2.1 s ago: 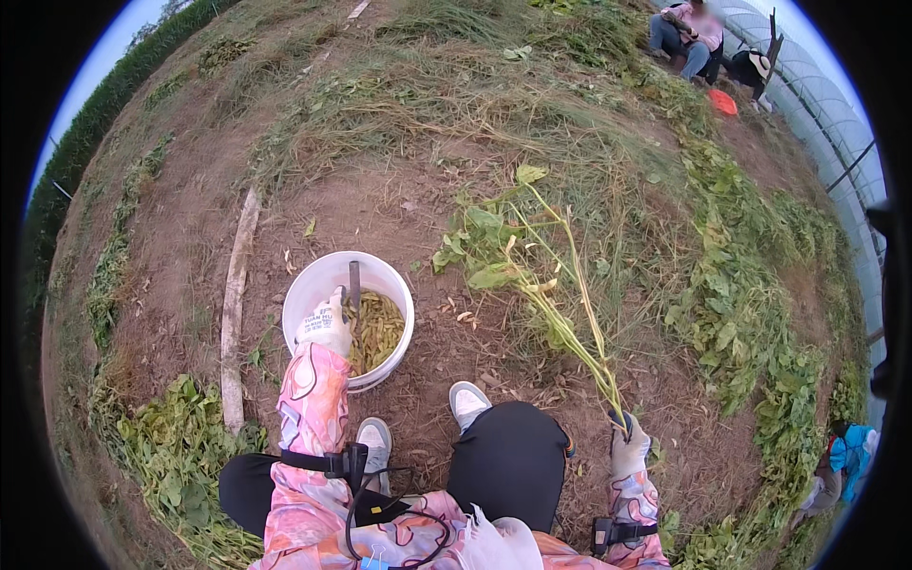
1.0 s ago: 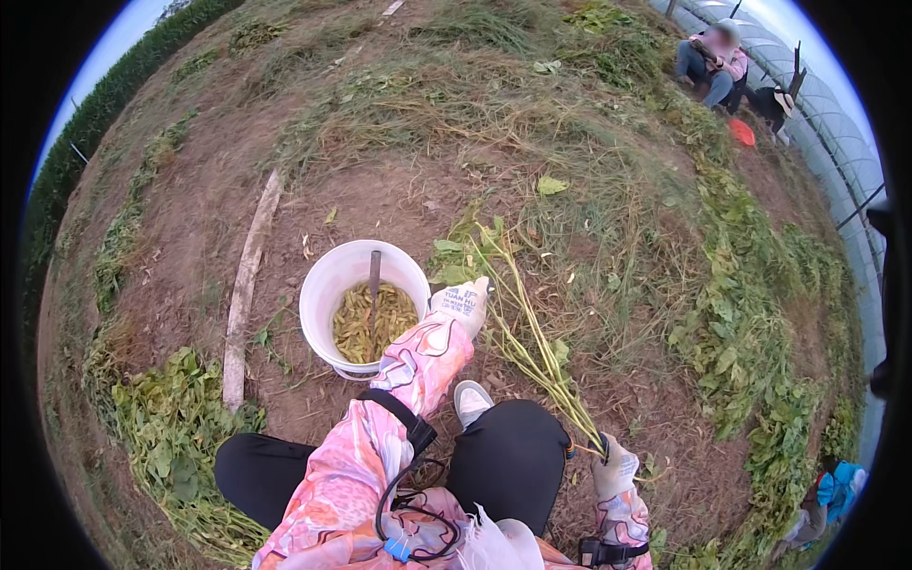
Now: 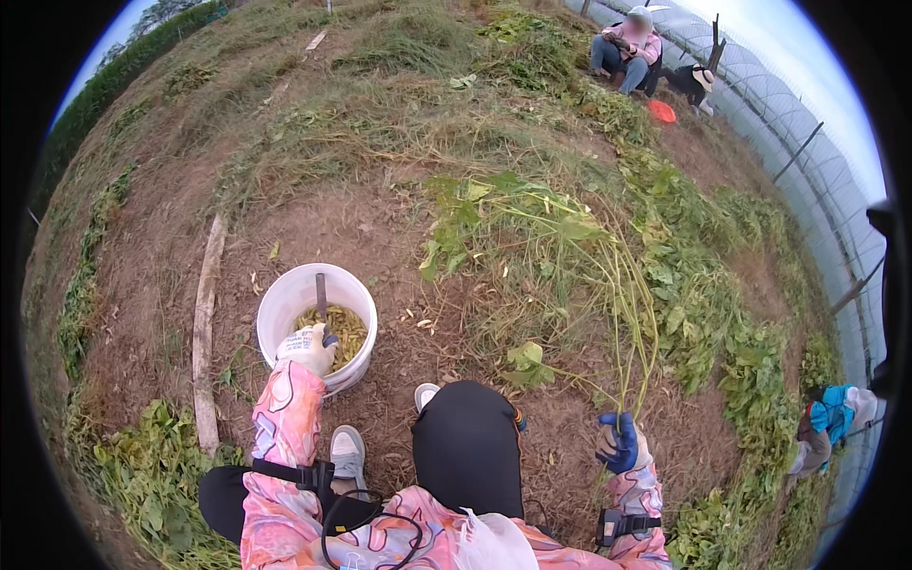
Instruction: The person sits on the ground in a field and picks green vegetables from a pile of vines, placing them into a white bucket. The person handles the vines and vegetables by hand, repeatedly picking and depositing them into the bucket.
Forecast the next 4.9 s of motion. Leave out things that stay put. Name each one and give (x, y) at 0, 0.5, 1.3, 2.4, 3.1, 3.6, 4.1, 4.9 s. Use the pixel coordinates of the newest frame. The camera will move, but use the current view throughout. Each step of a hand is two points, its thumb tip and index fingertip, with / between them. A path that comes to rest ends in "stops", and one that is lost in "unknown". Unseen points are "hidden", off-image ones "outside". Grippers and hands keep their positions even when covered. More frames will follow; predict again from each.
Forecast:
leafy bean stalk: (591, 264) (599, 215) hidden hidden hidden hidden hidden hidden
left hand: (335, 346)/(324, 330) (319, 357)/(303, 330) (201, 465)/(176, 431) (271, 556)/(273, 553) outside/(298, 558) (322, 561)/(327, 565) (256, 566)/outside (278, 319)/(296, 311)
right hand: (630, 417)/(605, 420) (647, 375)/(622, 378) (242, 164)/(226, 201) (199, 391)/(196, 377) (383, 199)/(383, 171) (384, 210)/(382, 190) (394, 243)/(383, 231) (345, 330)/(347, 308)

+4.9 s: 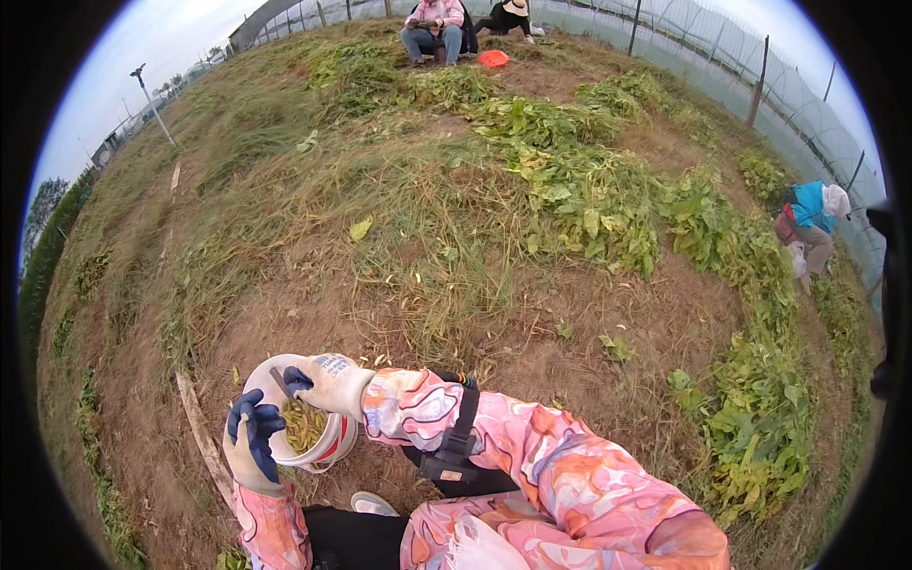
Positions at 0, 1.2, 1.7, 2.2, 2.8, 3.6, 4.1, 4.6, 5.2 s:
white plastic bucket: (302, 416) (302, 416) (302, 416) (302, 416) (302, 416) (304, 413) (310, 410) (307, 409) (323, 412)
small metal hand hoe: (281, 383) (281, 383) (281, 383) (281, 383) (281, 383) (281, 383) (300, 392) (325, 406) (311, 378)
left hand: (242, 411)/(254, 400) (247, 402)/(255, 394) (249, 409)/(256, 399) (229, 414)/(234, 406) (221, 449)/(224, 437) (281, 447)/(274, 450) (278, 441)/(266, 443) (277, 438)/(262, 440) (286, 444)/(279, 451)
right hand: (296, 394)/(290, 378) (283, 429)/(284, 419) (289, 439)/(293, 429) (291, 422)/(285, 404) (336, 367)/(334, 350) (309, 376)/(301, 362) (312, 398)/(304, 402) (339, 381)/(341, 377) (346, 356)/(344, 345)

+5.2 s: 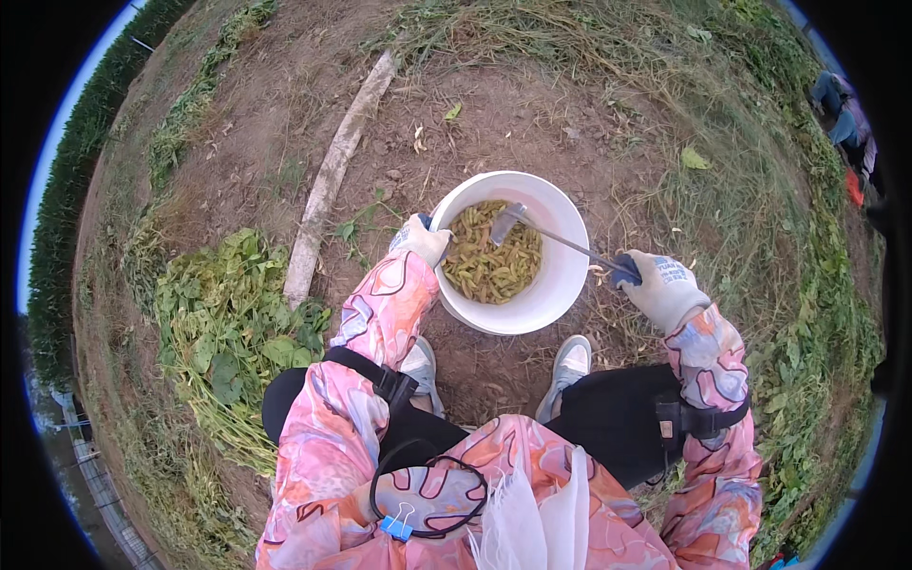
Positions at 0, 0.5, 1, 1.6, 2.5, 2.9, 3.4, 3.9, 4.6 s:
white plastic bucket: (509, 252) (483, 266) (489, 300) (498, 325) (512, 312) (514, 305) (522, 321) (523, 344) (525, 338)
small metal hand hoe: (560, 239) (713, 155) (687, 152) (665, 247) (635, 325) stops
left hand: (441, 234)/(424, 229) (424, 272)/(399, 250) (398, 316)/(378, 289) (436, 289)/(428, 272) (480, 253)/(476, 232) (460, 289)/(436, 260) (453, 326)/(438, 289) (460, 347)/(447, 302) (462, 340)/(446, 300)
right hand: (620, 280)/(626, 265) (731, 268)/(728, 236) (713, 248)/(713, 222) (692, 286)/(690, 270) (687, 332)/(692, 309) (713, 336)/(717, 294) (627, 359)/(618, 336) (529, 341)/(532, 319) (519, 345)/(513, 335)

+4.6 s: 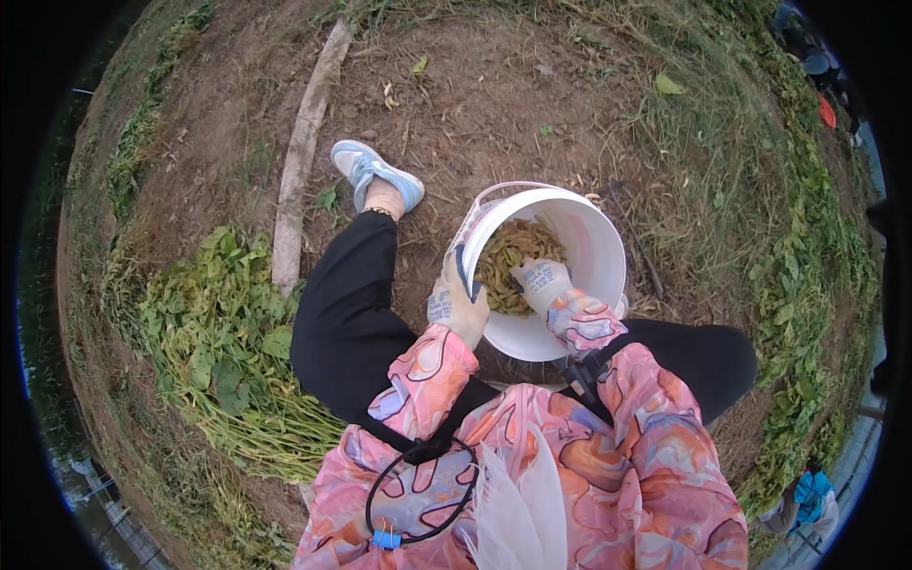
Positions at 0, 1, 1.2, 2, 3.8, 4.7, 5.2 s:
white plastic bucket: (542, 272) (540, 268) (542, 267) (541, 270) (538, 265) (537, 267) (533, 255)
left hand: (476, 287)/(451, 248) (477, 282)/(448, 246) (479, 280)/(452, 244) (480, 282)/(453, 244) (472, 278)/(451, 241) (470, 280)/(449, 245) (538, 287)/(534, 247)
right hand: (530, 285)/(522, 276) (556, 243)/(548, 246) (660, 170)/(657, 144) (521, 297)/(506, 290) (513, 271)/(513, 252) (516, 270)/(506, 258) (559, 253)/(543, 244)

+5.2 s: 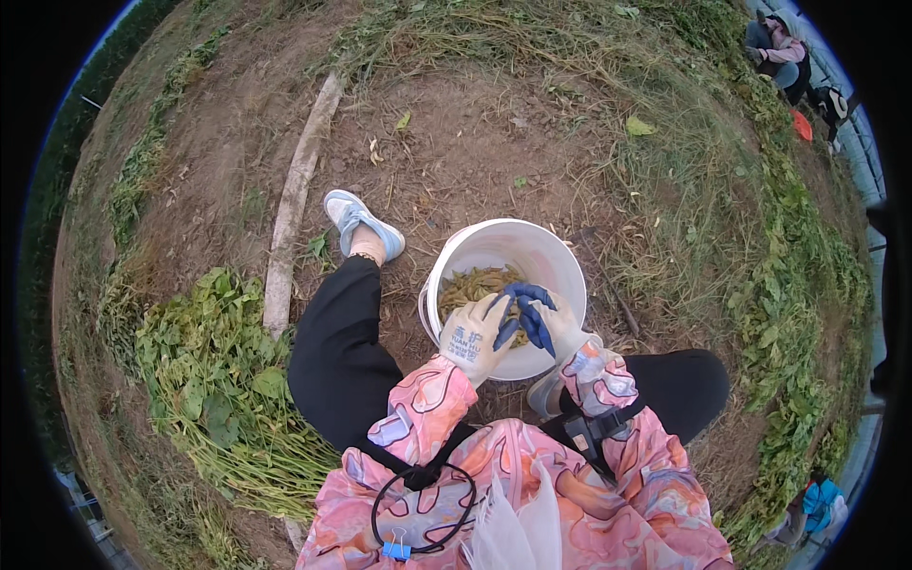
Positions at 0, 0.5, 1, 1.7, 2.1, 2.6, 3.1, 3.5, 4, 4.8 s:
yellow-green bean pod: (513, 306) (511, 327) (514, 338) (506, 341) (510, 333) (505, 338) (511, 322) (508, 322) (506, 322) (514, 326)
left hand: (508, 332)/(503, 294) (509, 341)/(506, 324) (505, 344)/(502, 334) (503, 344)/(507, 340) (503, 331)/(509, 339) (496, 323)/(508, 335) (497, 320)/(509, 316) (499, 317)/(507, 311) (495, 314)/(505, 301) (503, 317)/(515, 303)
right hand: (527, 299)/(513, 292) (524, 321)/(515, 308) (522, 323)/(518, 327) (521, 323)/(514, 324) (524, 321)/(517, 322) (516, 335)/(515, 323) (523, 325)/(523, 309) (526, 321)/(518, 312) (526, 330)/(518, 311) (530, 328)/(525, 318)

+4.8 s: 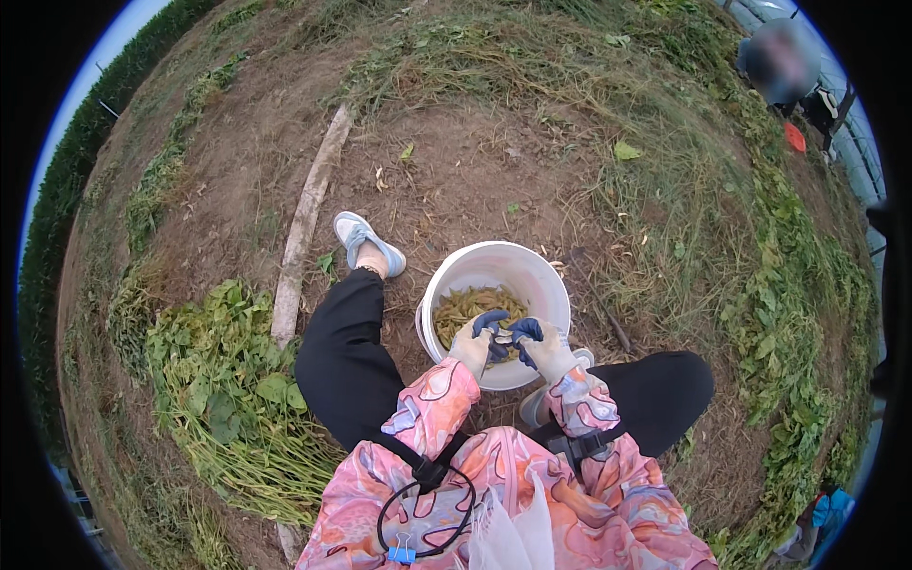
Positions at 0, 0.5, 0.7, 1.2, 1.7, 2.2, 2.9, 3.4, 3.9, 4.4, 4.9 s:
yellow-green bean pod: hidden hidden hidden hidden hidden hidden hidden (517, 323) (501, 347) (501, 347) (496, 337)
left hand: (493, 328)/(504, 315) (507, 335)/(499, 324) (501, 338)/(498, 319) (501, 344)/(502, 327) (496, 328)/(499, 300) (461, 310)/(455, 280) (460, 324)/(461, 300) (474, 321)/(473, 297) (487, 338)/(492, 333) (488, 340)/(487, 332) (486, 331)/(488, 323)
right hand: (518, 338)/(514, 329) (524, 335)/(528, 322) (514, 335)/(518, 324) (511, 342)/(512, 331) (523, 332)/(521, 326) (632, 264)/(631, 260) (530, 340)/(526, 337) (526, 322)/(517, 309) (516, 338)/(500, 319) (509, 338)/(503, 321) (504, 335)/(502, 326)

